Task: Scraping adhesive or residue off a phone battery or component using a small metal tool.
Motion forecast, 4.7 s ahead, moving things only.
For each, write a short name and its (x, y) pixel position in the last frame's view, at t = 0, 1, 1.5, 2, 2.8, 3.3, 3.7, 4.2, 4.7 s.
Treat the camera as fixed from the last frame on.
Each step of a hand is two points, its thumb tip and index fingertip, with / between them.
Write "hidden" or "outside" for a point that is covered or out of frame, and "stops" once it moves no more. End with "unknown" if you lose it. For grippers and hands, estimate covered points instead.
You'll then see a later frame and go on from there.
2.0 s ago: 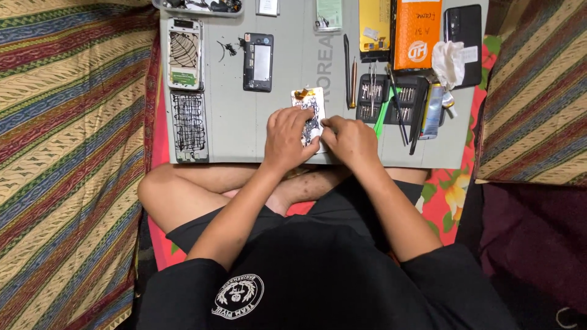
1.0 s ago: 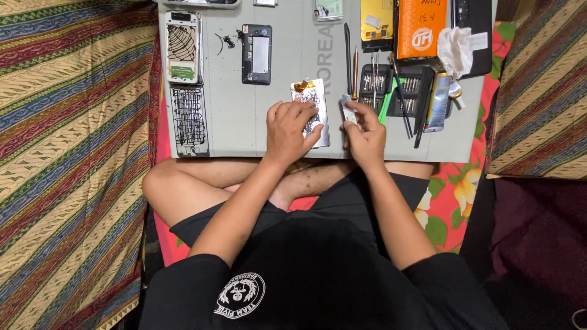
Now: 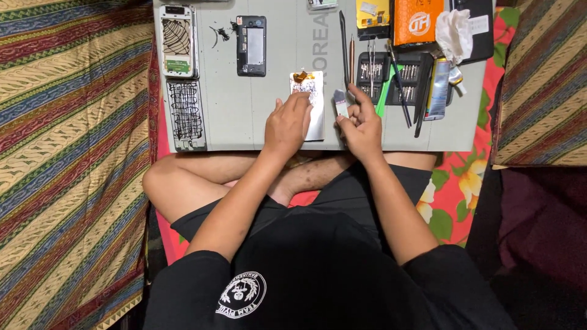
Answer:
small flat metal scraper tool: (341, 105) (318, 110) (321, 107) (320, 102) (322, 105) (322, 96) stops
right hand: (343, 119)/(352, 88) (324, 118)/(322, 116) (325, 114)/(323, 110) (324, 110)/(324, 105) (326, 112)/(326, 109) (324, 104)/(325, 100) (325, 111)/(326, 107) (326, 110)/(325, 105) (326, 108)/(325, 102)

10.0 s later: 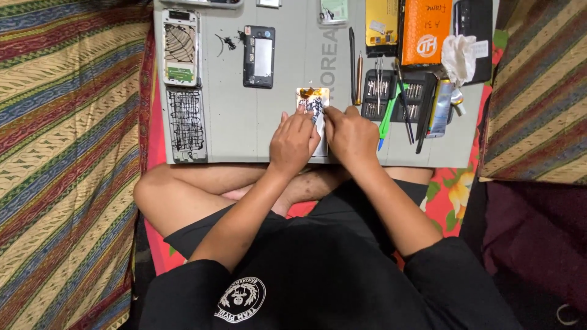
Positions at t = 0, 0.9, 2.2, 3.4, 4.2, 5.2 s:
small flat metal scraper tool: (326, 110) (325, 107) (326, 106) (352, 113) (349, 122) (340, 130)
left hand: (311, 123)/(310, 120) (311, 122)/(309, 121) (311, 123)/(309, 121) (319, 131)/(319, 107) (325, 133)/(316, 108) (323, 135)/(317, 109)
right hand: (329, 117)/(328, 113) (328, 115)/(328, 109) (329, 114)/(327, 110) (339, 131)/(346, 95) (336, 120)/(335, 111) (333, 120)/(328, 117)

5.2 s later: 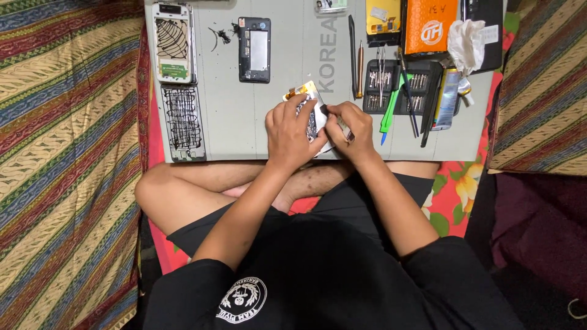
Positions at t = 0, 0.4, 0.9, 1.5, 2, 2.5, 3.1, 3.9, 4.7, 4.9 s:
right hand: (332, 113)/(327, 110) (330, 114)/(330, 112) (333, 112)/(331, 115) (332, 114)/(334, 101) (332, 110)/(327, 110) (332, 109)/(326, 108) stops

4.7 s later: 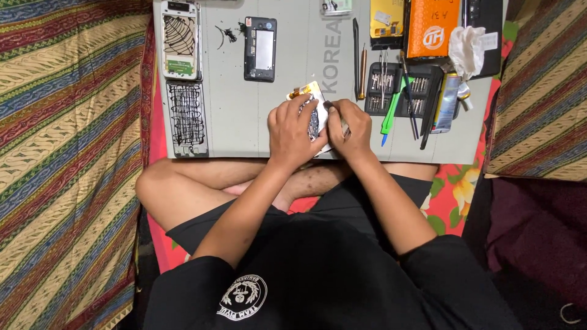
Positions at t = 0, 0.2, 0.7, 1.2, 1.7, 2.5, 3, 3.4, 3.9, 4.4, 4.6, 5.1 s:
small flat metal scraper tool: (339, 121) (340, 119) (339, 117) (337, 114) (336, 111) (335, 109) stops
right hand: (333, 107)/(329, 108) (333, 105)/(329, 107) (332, 104)/(329, 105) (331, 103)/(327, 104) (330, 101)/(325, 101) (326, 98)/(324, 99) stops

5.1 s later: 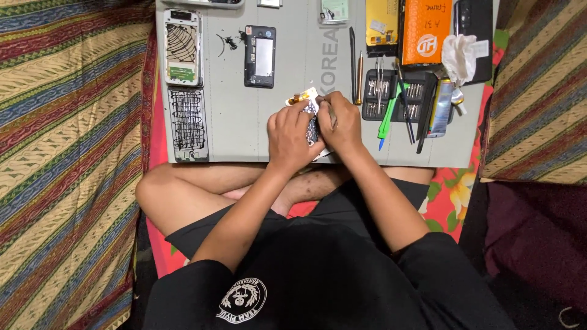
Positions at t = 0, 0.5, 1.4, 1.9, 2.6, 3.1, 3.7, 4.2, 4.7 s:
small flat metal scraper tool: (330, 112) (332, 111) (330, 110) (347, 110) (349, 120) (348, 119) (345, 116) (356, 114) (357, 119)
left hand: (318, 135)/(312, 118) (319, 135)/(312, 118) (318, 135)/(311, 118) (321, 133)/(311, 112) (321, 129)/(319, 115) (326, 134)/(318, 103) stops
right hand: (322, 103)/(321, 103) (327, 99)/(328, 109) (323, 100)/(328, 110) (334, 99)/(331, 107) (337, 103)/(339, 96) (333, 104)/(338, 97) (332, 106)/(333, 103) (340, 104)/(341, 100) (338, 116)/(344, 111)

